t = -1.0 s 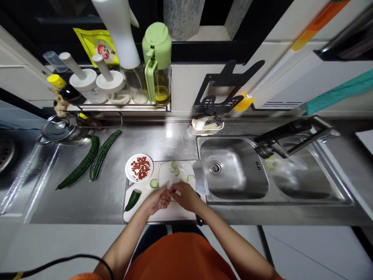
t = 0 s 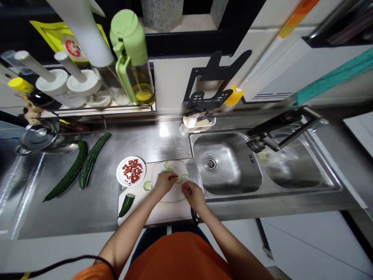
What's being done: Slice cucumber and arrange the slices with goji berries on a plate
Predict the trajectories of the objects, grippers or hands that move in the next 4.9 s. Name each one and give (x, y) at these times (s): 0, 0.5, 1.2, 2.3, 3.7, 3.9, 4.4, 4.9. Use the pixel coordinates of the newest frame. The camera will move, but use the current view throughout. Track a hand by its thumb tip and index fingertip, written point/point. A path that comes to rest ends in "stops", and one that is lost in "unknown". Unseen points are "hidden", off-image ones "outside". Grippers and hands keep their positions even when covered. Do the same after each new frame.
thin cucumber slice: hidden hidden hidden (147, 186) (149, 186) (156, 190) (161, 192) (167, 192)
left hand: (177, 178)/(178, 178) (179, 174)/(181, 175) (178, 173)/(180, 174) (145, 191)/(145, 189) (147, 189)/(147, 188) (154, 192)/(154, 191) (157, 187)/(163, 190) (164, 189)/(164, 184)
right hand: (186, 189)/(183, 189) (187, 183)/(184, 183) (186, 183)/(184, 184) (176, 193)/(175, 194) (170, 198)/(168, 198) (166, 193)/(162, 188) (165, 194)/(164, 195) (172, 196)/(170, 197)

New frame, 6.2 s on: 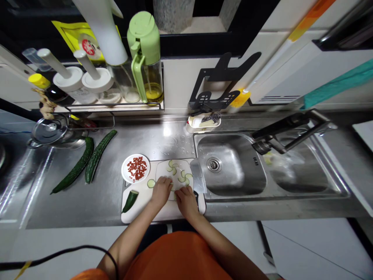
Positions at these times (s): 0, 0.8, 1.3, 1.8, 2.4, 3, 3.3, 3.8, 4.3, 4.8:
thin cucumber slice: (151, 184) (151, 184) (151, 184) (151, 184) (152, 183) (163, 190) (165, 189) (169, 189) (172, 192) (172, 192)
left hand: (171, 184)/(172, 183) (171, 189)/(174, 190) (170, 189)/(173, 189) (149, 187)/(149, 180) (149, 186)/(150, 186) (163, 191)/(162, 189) (162, 184)/(165, 188) (165, 186)/(165, 183) (167, 193)/(169, 194) (168, 192)/(171, 194)
right hand: (179, 194)/(175, 194) (180, 203)/(174, 198) (180, 202)/(175, 199) (179, 201)/(174, 199) (179, 202)/(174, 200) (169, 189)/(166, 186) (171, 189)/(169, 189) (176, 189)/(173, 187) (178, 187)/(176, 188) (178, 187)/(177, 189)

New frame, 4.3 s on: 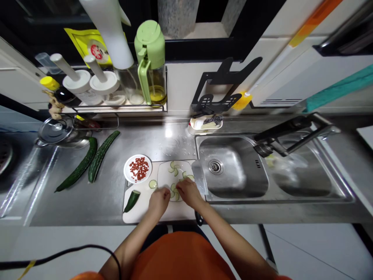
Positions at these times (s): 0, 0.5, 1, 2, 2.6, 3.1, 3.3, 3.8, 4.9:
thin cucumber slice: (153, 184) (153, 184) (153, 184) (153, 184) (154, 184) (160, 188) (162, 189) (165, 190) (164, 180)
left hand: (168, 193)/(170, 195) (169, 193)/(172, 195) (170, 193)/(172, 192) (152, 187)/(152, 179) (151, 186)/(153, 185) (159, 191)/(159, 189) (160, 187)/(161, 187) (163, 188)/(164, 184) (159, 181)/(161, 182)
right hand: (179, 188)/(178, 189) (179, 188)/(179, 190) (180, 189)/(179, 190) (180, 192)/(177, 192) (179, 193)/(176, 194) (165, 190)/(162, 187) (166, 189)/(165, 191) (170, 191)/(168, 191) (170, 177)/(169, 178)

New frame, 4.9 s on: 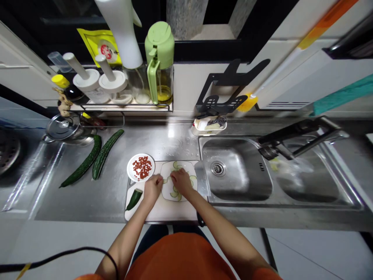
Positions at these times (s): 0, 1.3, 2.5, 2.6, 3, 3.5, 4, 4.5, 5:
thin cucumber slice: hidden (156, 181) (160, 187) (161, 188) (164, 191) (166, 188) (167, 180) stops
left hand: (162, 180)/(163, 181) (158, 183)/(159, 178) (157, 190)/(157, 190) (158, 191)/(158, 189) (160, 188)/(163, 189) (163, 187)/(164, 183) (164, 177)/(166, 177) stops
right hand: (173, 176)/(172, 178) (176, 180)/(172, 179) (167, 190)/(162, 183) (165, 189)/(161, 186) (167, 194)/(164, 194) (171, 193)/(170, 192) (172, 185)/(169, 184) stops

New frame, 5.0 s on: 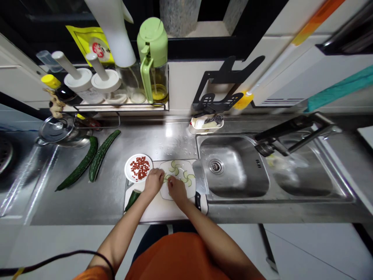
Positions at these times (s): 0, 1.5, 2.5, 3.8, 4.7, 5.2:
left hand: (163, 175)/(165, 175) (132, 178)/(134, 178) (151, 180)/(151, 181) (164, 181)/(165, 182) (136, 180)/(137, 181) (137, 176)/(138, 178)
right hand: (170, 182)/(168, 182) (172, 189)/(171, 189) (174, 187)/(173, 188) (171, 183)/(167, 180) (173, 187)/(169, 185) (173, 189)/(169, 187)

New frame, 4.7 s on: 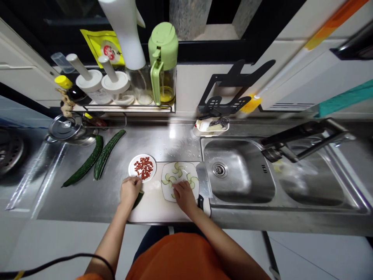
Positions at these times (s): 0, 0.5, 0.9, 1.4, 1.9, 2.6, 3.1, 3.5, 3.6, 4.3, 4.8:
red goji berry: hidden hidden (141, 176) (141, 172) (145, 175) (141, 172) (152, 174) (155, 175) (155, 175) (168, 172) (172, 171)
red goji berry: hidden hidden hidden hidden hidden (147, 170) (154, 174) (157, 174) (157, 175) (170, 173) (179, 169)
left hand: (139, 180)/(141, 181) (140, 177)/(141, 178) (140, 177)/(141, 179) (140, 174)/(140, 174) (145, 176)/(144, 177) (141, 174)/(141, 171) (151, 174)/(151, 171) (153, 177)/(154, 174) (153, 177)/(155, 174) (167, 174)/(167, 172) (171, 170)/(171, 169)
right hand: (176, 189)/(172, 187) (176, 191)/(172, 189) (176, 191)/(172, 188) (175, 189)/(172, 186) (150, 174)/(148, 176) (149, 172)/(147, 175) (155, 174)/(153, 177) (158, 176)/(156, 178) (159, 176)/(157, 178) (172, 174)/(170, 175) (182, 169)/(179, 170)

